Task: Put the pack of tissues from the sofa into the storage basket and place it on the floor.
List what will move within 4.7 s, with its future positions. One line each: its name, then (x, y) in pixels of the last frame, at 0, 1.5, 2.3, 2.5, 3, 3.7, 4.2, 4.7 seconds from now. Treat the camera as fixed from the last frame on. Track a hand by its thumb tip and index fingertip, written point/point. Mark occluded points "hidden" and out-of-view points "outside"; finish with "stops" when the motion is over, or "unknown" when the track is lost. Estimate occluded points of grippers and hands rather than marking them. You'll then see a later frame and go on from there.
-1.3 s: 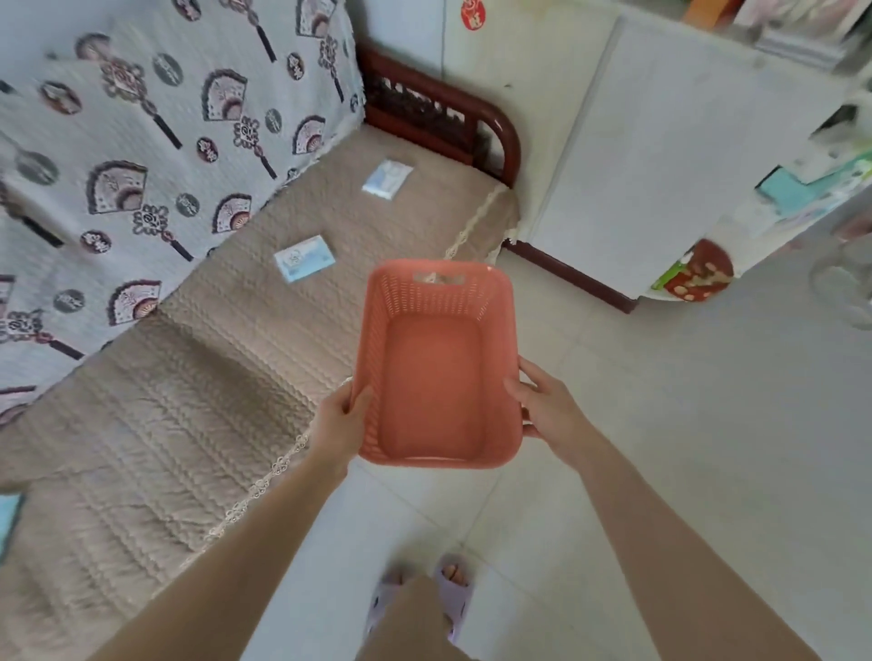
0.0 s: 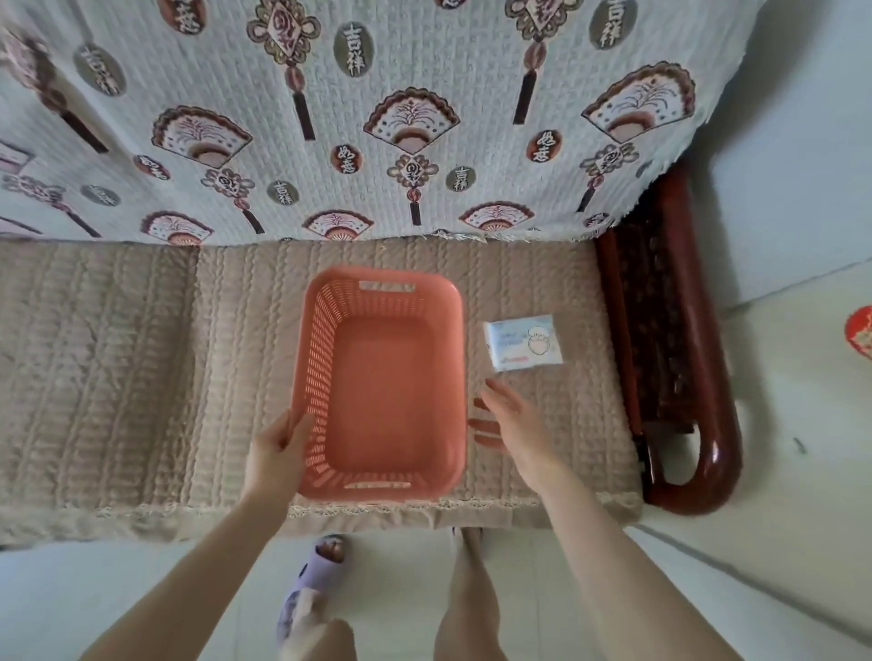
pink plastic storage basket: (380, 384) (392, 360) (345, 406) (338, 416) (304, 428) (264, 436) (208, 449) (204, 439)
light blue tissue pack: (523, 342) (512, 305) (341, 371) (331, 381) (299, 394) (253, 409) (181, 435) (182, 422)
left hand: (311, 414)/(322, 414) (342, 398)/(353, 396) (299, 457)/(309, 466) (294, 473)/(304, 473) (267, 492)/(271, 482) (234, 504)/(242, 498) (191, 515)/(198, 513) (189, 506)/(197, 495)
right hand: (478, 387)/(478, 376) (518, 319)/(526, 312) (354, 376)/(358, 366) (337, 393)/(344, 378) (298, 415)/(307, 408) (265, 424)/(279, 421) (278, 371)/(290, 362) (328, 347)/(343, 316)

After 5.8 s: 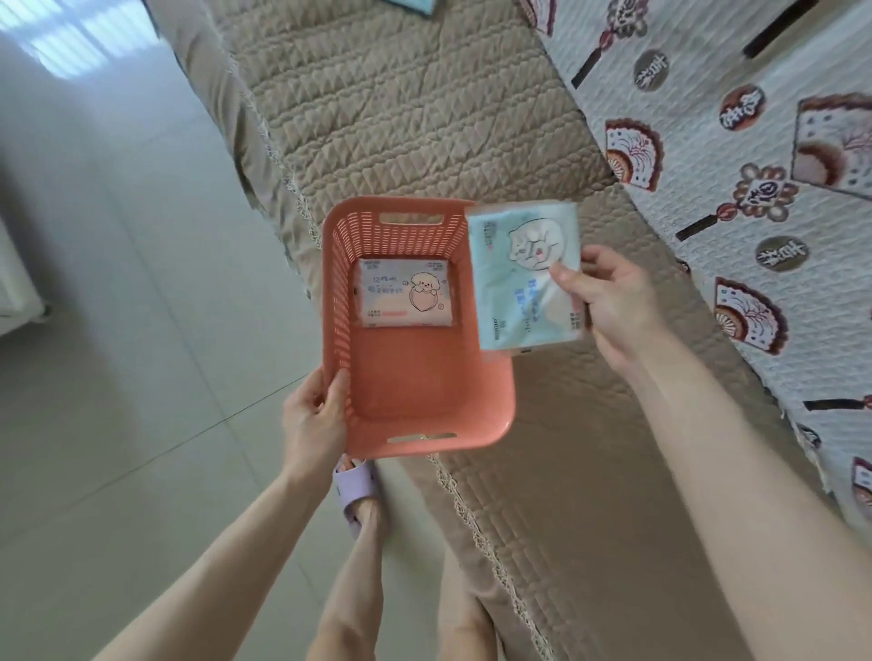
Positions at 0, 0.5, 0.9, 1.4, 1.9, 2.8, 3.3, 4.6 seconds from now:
pink plastic storage basket: (416, 328) (333, 306) (264, 264) (200, 152) outside outside outside outside
light blue tissue pack: (405, 293) (281, 256) hidden hidden hidden hidden hidden hidden
light blue tissue pack: (527, 277) (341, 271) (276, 240) (204, 128) outside outside outside outside
light blue tissue pack: (413, 5) (413, 5) (413, 5) (413, 5) (413, 5) (413, 5) (413, 5) outside
left hand: (346, 369)/(361, 372) (259, 353)/(277, 358) (196, 318)/(203, 302) (128, 211)/(138, 198) (73, 30)/(91, 24) outside outside outside
right hand: (546, 268)/(555, 254) (357, 288)/(362, 283) (281, 271)/(292, 268) (209, 185)/(220, 162) (171, 18)/(198, 30) outside outside outside

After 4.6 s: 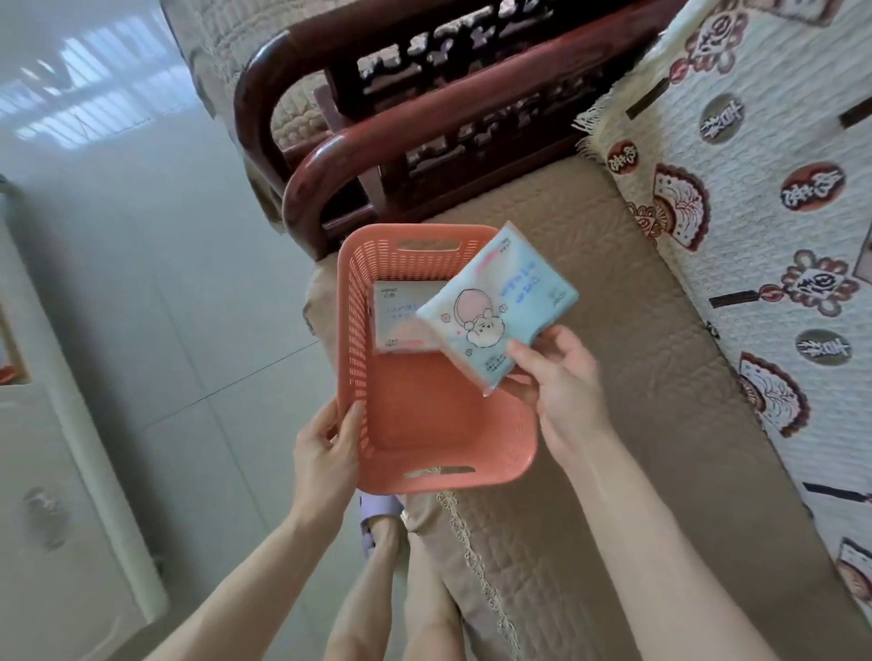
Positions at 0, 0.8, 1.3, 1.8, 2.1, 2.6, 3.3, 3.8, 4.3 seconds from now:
pink plastic storage basket: (435, 361) (349, 363) (120, 277) outside outside outside outside outside outside
light blue tissue pack: (497, 307) (355, 316) (186, 247) outside outside outside outside outside outside
left hand: (361, 400)/(378, 407) (281, 427)/(292, 411) (46, 345)/(57, 321) outside outside outside outside outside outside
right hand: (505, 344)/(517, 329) (337, 346)/(341, 339) (160, 274)/(167, 266) (35, 70)/(63, 71) outside outside outside outside outside

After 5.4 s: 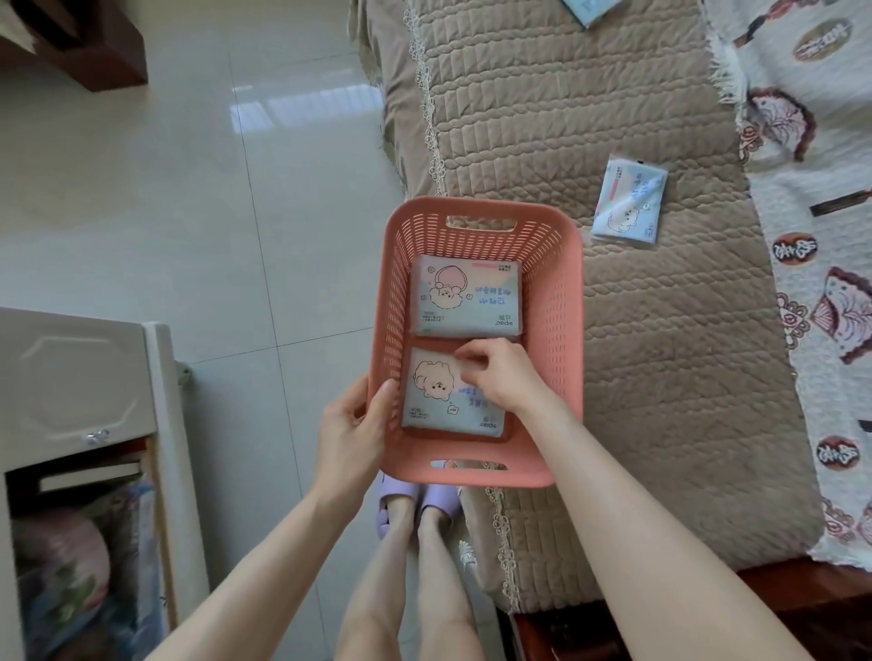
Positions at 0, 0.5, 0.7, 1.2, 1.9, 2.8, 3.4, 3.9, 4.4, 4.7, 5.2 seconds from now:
pink plastic storage basket: (476, 342) (462, 280) (454, 232) (471, 119) (510, 82) (507, 42) (472, 20) (439, 4) outside outside outside
light blue tissue pack: (466, 297) (452, 236) (448, 184) (477, 73) (519, 42) outside outside outside outside outside outside
light blue tissue pack: (455, 393) (448, 334) (443, 283) (454, 172) (496, 128) (480, 106) hidden hidden hidden hidden hidden
light blue tissue pack: (629, 200) (629, 200) (629, 200) (629, 200) (627, 204) outside (450, 137) (420, 132) outside outside outside
left hand: (392, 381)/(411, 377) (385, 319)/(401, 313) (379, 262)/(396, 257) (396, 134)/(414, 127) (445, 84)/(460, 85) (428, 57)/(444, 53) (380, 47)/(398, 46) (348, 32)/(366, 21) outside outside outside
right hand: (466, 373)/(453, 352) (525, 245)/(530, 221) (582, 187)/(590, 171) (608, 188)/(619, 194) (620, 203)/(641, 208) outside (465, 104)/(443, 94) (433, 99)/(409, 90) outside outside outside

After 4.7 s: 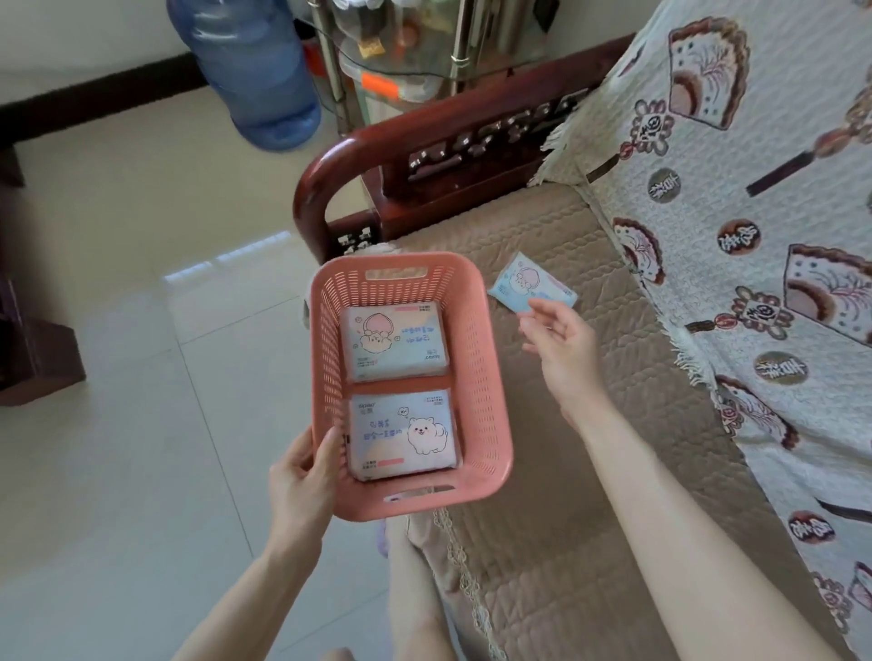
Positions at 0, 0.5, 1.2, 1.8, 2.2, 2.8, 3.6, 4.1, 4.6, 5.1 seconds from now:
pink plastic storage basket: (410, 387) (404, 320) (402, 315) (352, 330) (183, 349) outside outside outside outside outside
light blue tissue pack: (395, 341) (396, 277) (396, 271) (332, 284) (134, 292) outside outside outside outside outside
light blue tissue pack: (402, 433) (402, 355) (398, 345) (344, 376) (170, 419) hidden hidden hidden hidden hidden
light blue tissue pack: (533, 288) (531, 300) (527, 317) (469, 238) (223, 341) outside outside outside outside outside
left hand: (337, 431)/(352, 423) (338, 354)/(356, 348) (334, 345)/(349, 332) (274, 377)/(292, 376) (97, 423)/(108, 423) outside outside outside outside outside
right hand: (520, 320)/(523, 303) (517, 297)/(531, 281) (527, 293)/(528, 290) (455, 192)/(454, 191) (151, 308)/(160, 306) outside outside outside outside outside

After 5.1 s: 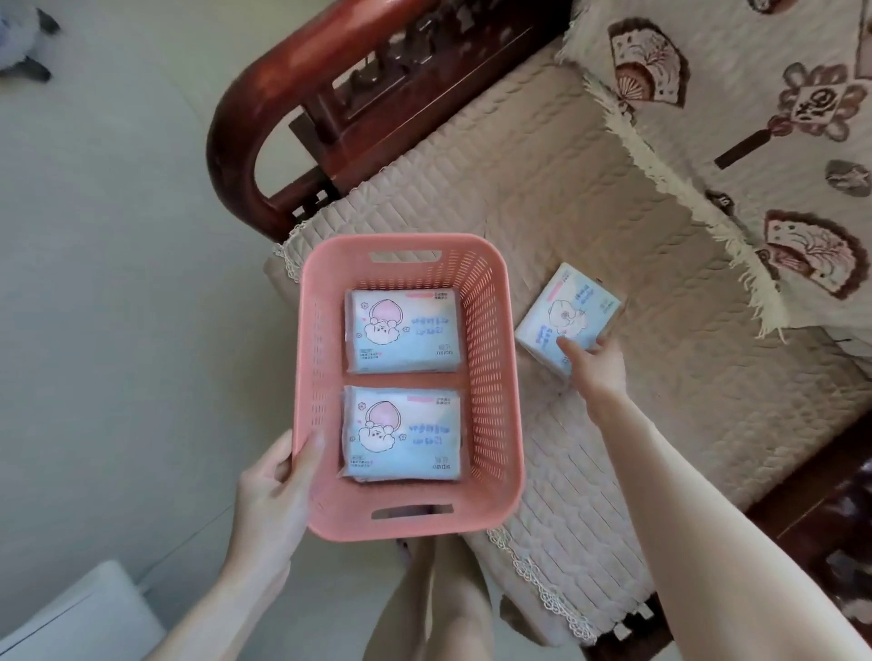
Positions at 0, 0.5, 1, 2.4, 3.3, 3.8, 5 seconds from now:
pink plastic storage basket: (407, 387) (419, 371) (409, 393) (407, 433) (393, 429) (391, 450) outside
light blue tissue pack: (403, 331) (413, 316) (399, 332) (337, 354) hidden hidden hidden
light blue tissue pack: (402, 433) (415, 415) (400, 447) (364, 495) (355, 492) (374, 518) outside
light blue tissue pack: (568, 319) (570, 318) (620, 287) (422, 368) (399, 339) (386, 375) outside
left hand: (320, 431)/(334, 416) (332, 419)/(346, 400) (316, 441)/(332, 432) (306, 490)/(327, 503) (295, 490)/(313, 480) (283, 503)/(299, 514) outside
right hand: (559, 337)/(588, 335) (578, 325)/(593, 324) (641, 293)/(652, 290) (416, 399)/(430, 399) (388, 376)/(382, 380) (419, 402)/(431, 403) outside

